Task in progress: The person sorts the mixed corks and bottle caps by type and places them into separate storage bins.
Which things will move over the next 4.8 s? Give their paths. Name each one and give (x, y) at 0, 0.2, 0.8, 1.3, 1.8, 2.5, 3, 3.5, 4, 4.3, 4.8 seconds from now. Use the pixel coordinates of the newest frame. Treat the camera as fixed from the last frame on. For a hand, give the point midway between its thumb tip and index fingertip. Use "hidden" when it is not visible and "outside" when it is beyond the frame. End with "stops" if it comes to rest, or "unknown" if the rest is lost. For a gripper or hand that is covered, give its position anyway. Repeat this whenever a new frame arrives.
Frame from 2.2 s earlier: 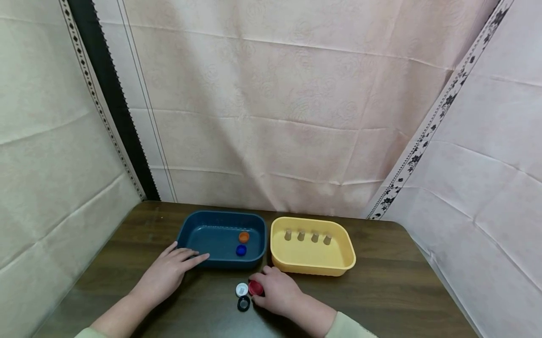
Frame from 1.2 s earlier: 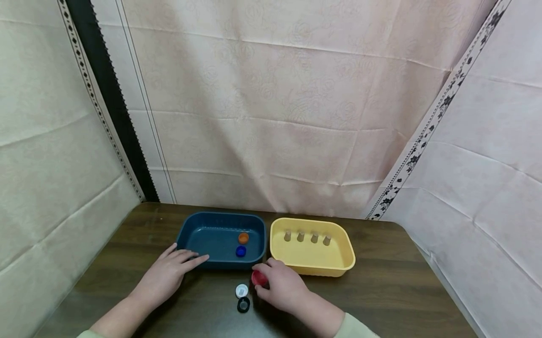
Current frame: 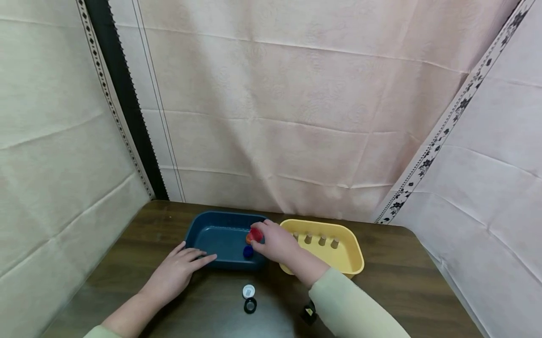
red bottle cap: (257, 234) (252, 230) (243, 230) (238, 235) stops
right hand: (248, 236) (245, 232) (237, 233) (234, 237) (233, 237) (233, 235) (231, 230) (236, 241) (247, 271) (257, 288) (255, 298)

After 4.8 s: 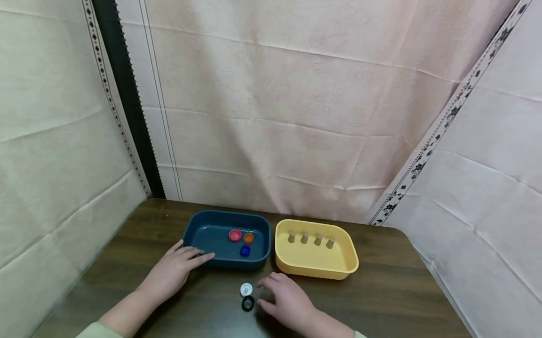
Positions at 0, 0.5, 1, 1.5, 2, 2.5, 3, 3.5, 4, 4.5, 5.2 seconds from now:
black bottle cap: (247, 303) (247, 303) (247, 302) (249, 303) (252, 304) (254, 296) (254, 290) (254, 268) (246, 249) (240, 243) (235, 245)
right hand: (254, 295) (246, 301) (242, 305) (241, 307) (244, 308) (248, 298) (248, 292) (246, 270) (240, 251) (234, 244) (230, 249)

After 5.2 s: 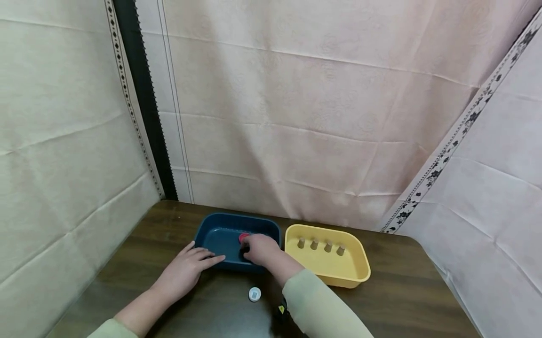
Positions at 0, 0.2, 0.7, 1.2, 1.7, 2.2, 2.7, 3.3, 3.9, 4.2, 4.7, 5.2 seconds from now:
white bottle cap: (255, 294) (255, 294) (255, 294) (255, 294) (255, 294) (255, 294) (255, 294) (255, 294) (254, 293) (254, 294) (255, 290) (252, 280)
right hand: (240, 252) (239, 251) (239, 249) (241, 245) (245, 259) (254, 280) (255, 289) (249, 295) (247, 296) (247, 297) (249, 295) (247, 283)

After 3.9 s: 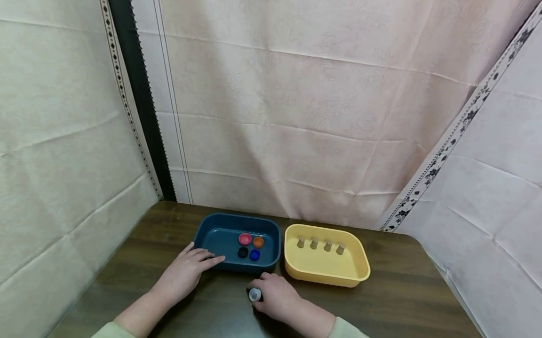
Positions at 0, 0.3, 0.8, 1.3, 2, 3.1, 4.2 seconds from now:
white bottle cap: (255, 294) (255, 294) (255, 291) (253, 281) (247, 253) (232, 248) (230, 250)
right hand: (247, 297) (248, 298) (249, 295) (248, 284) (239, 254) (227, 247) (226, 242)

